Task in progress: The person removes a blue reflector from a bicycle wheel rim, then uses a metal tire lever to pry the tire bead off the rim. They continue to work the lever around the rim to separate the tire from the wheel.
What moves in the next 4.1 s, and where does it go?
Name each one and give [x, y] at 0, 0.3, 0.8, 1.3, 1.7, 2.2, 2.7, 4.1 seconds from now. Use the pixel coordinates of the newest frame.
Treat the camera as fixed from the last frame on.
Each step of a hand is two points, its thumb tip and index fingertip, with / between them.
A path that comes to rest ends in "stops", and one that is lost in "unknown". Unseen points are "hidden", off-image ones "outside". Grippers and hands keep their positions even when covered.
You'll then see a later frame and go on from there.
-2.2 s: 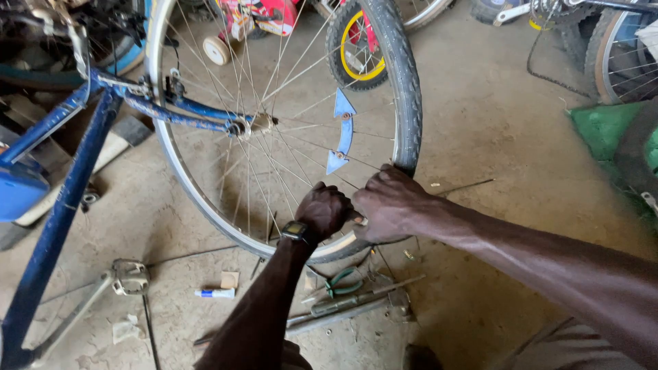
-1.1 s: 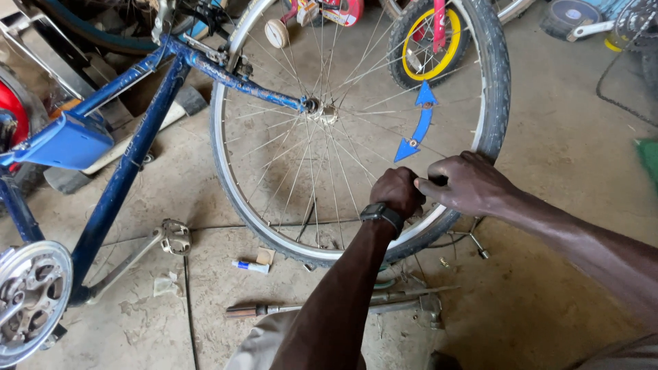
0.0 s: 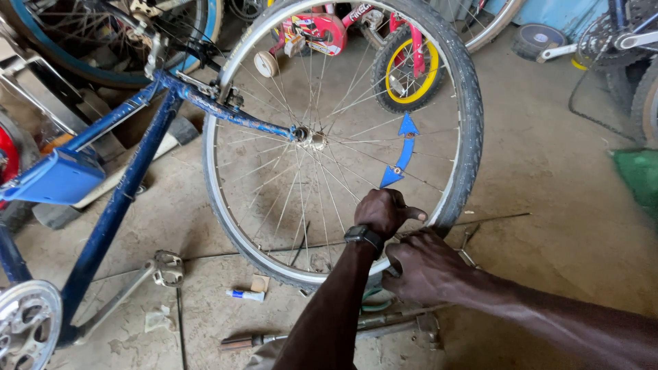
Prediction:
bicycle wheel with grey tire and silver rim: [334, 139] [334, 140] [333, 142] [333, 144] [329, 146] [331, 145] [335, 145] [331, 159]
left hand: [428, 215]/[398, 218] [430, 211]/[402, 214] [432, 209]/[401, 214] [442, 194]/[416, 195] [432, 177]/[426, 172] [434, 209]/[424, 208] [425, 204]/[420, 205] [409, 223]/[404, 225]
right hand: [385, 281]/[400, 272] [389, 268]/[406, 264] [389, 265]/[405, 262] [374, 297]/[390, 291] [408, 245]/[414, 242] [425, 192]/[439, 199] [418, 192]/[431, 194] [418, 234]/[433, 237]

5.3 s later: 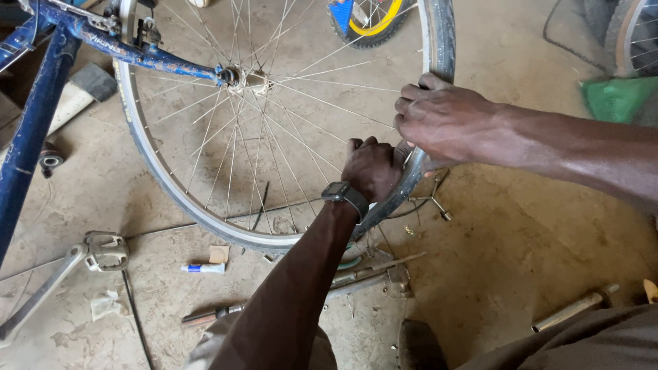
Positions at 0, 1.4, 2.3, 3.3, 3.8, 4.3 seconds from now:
bicycle wheel with grey tire and silver rim: [276, 87] [283, 93] [283, 104] [281, 84] [285, 84] [287, 87]
long flat-tipped lever with metal handle: [368, 271] [368, 271] [368, 271] [369, 270] [384, 323] [369, 341]
left hand: [405, 151]/[393, 174] [395, 160]/[391, 143] [357, 244]/[356, 211] [332, 249]/[333, 219] [296, 249]/[315, 274] [314, 238]/[309, 237]
right hand: [430, 162]/[422, 136] [389, 94]/[430, 104] [393, 121]/[398, 131] [347, 273]/[336, 255] [383, 350]/[368, 330] outside

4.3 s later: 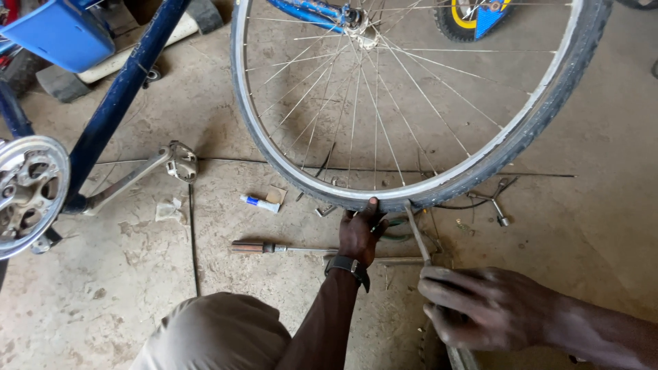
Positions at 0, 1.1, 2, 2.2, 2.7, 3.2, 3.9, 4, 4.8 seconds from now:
bicycle wheel with grey tire and silver rim: [393, 46] [395, 58] [395, 65] [391, 74] [380, 70] [392, 55] [392, 63] stops
long flat-tipped lever with metal handle: [436, 288] [497, 160] [383, 100] [374, 100] [406, 102] [450, 89] [440, 293] [439, 296] [426, 297]
left hand: [373, 200]/[366, 200] [394, 202]/[388, 206] [359, 186]/[353, 190] [358, 184]/[352, 194] [357, 181]/[355, 194] [368, 189]/[368, 196] [360, 186]/[373, 194] [362, 187]/[373, 195] [387, 202]/[386, 201]
right hand: [437, 317]/[439, 315] [461, 155]/[445, 187] [367, 103]/[375, 99] [362, 100]/[369, 98] [394, 102]/[402, 99] [432, 70]/[444, 61] [429, 283]/[410, 274] [423, 283]/[411, 277] [423, 297]/[416, 291]

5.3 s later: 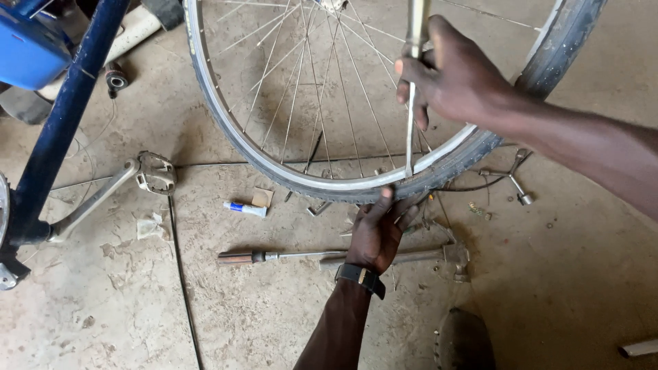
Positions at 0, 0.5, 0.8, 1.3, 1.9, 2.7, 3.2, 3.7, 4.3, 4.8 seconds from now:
bicycle wheel with grey tire and silver rim: [368, 31] [369, 33] [369, 29] [370, 24] [368, 24] [364, 22] [366, 22] [365, 28] [365, 31] [355, 31]
long flat-tipped lever with metal handle: [414, 60] [419, 36] [434, 292] [435, 288] [407, 52] [414, 279] [430, 278] [399, 68] [450, 38] [503, 11]
left hand: [388, 193]/[394, 188] [381, 187]/[381, 189] [360, 186]/[360, 193] [371, 186]/[372, 188] [355, 187]/[366, 185] [342, 179]/[348, 190] [354, 180]/[356, 190] [359, 180]/[359, 190] [384, 167]/[391, 177] [388, 171]/[393, 173]
right hand: [394, 61]/[408, 58] [392, 5]/[402, 53] [413, 292]/[423, 287] [434, 289]/[415, 287] [389, 62]/[397, 55] [414, 288]/[405, 287] [408, 284]/[421, 281] [374, 69]/[383, 88] [441, 9]/[440, 25] [520, 8]/[499, 16]

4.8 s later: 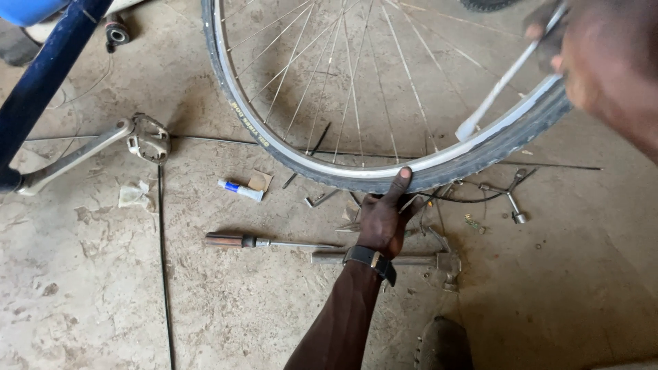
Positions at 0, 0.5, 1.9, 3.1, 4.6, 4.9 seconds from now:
bicycle wheel with grey tire and silver rim: [396, 21] [411, 17] [409, 16] [402, 13] [386, 47] outside
long flat-tipped lever with metal handle: [550, 26] [475, 248] [430, 58] [442, 267] hidden [514, 199]
left hand: [406, 171]/[408, 174] [345, 172]/[366, 168] [361, 174]/[370, 178] [367, 176]/[368, 188] [391, 173]/[388, 177] [360, 173]/[370, 178]
right hand: [568, 25]/[545, 31] [461, 262]/[448, 244] [410, 59]/[414, 61] [432, 270]/[420, 257] unknown

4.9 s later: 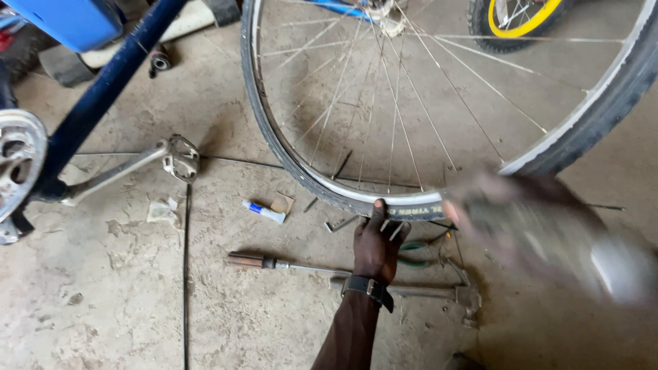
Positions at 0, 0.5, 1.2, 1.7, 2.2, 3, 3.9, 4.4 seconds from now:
bicycle wheel with grey tire and silver rim: [427, 46] [427, 47] [427, 56] [426, 58] [429, 45] [434, 44] [437, 36] [440, 33]
long flat-tipped lever with metal handle: [535, 234] [491, 310] [468, 310] [482, 132] [473, 84] [456, 243] [468, 236] [468, 236]
left hand: [377, 200]/[387, 206] [398, 198]/[402, 203] [406, 201]/[408, 205] [404, 206]/[391, 215] [399, 196]/[403, 204] [402, 203]/[378, 184] [427, 210]/[429, 196] [441, 206]/[448, 184]
right hand: [517, 229]/[479, 227] outside/[463, 312] [465, 323]/[467, 315] [453, 158]/[451, 167] [456, 65]/[457, 87] [468, 254]/[456, 245] [494, 208]/[468, 184] [451, 203]/[468, 193]

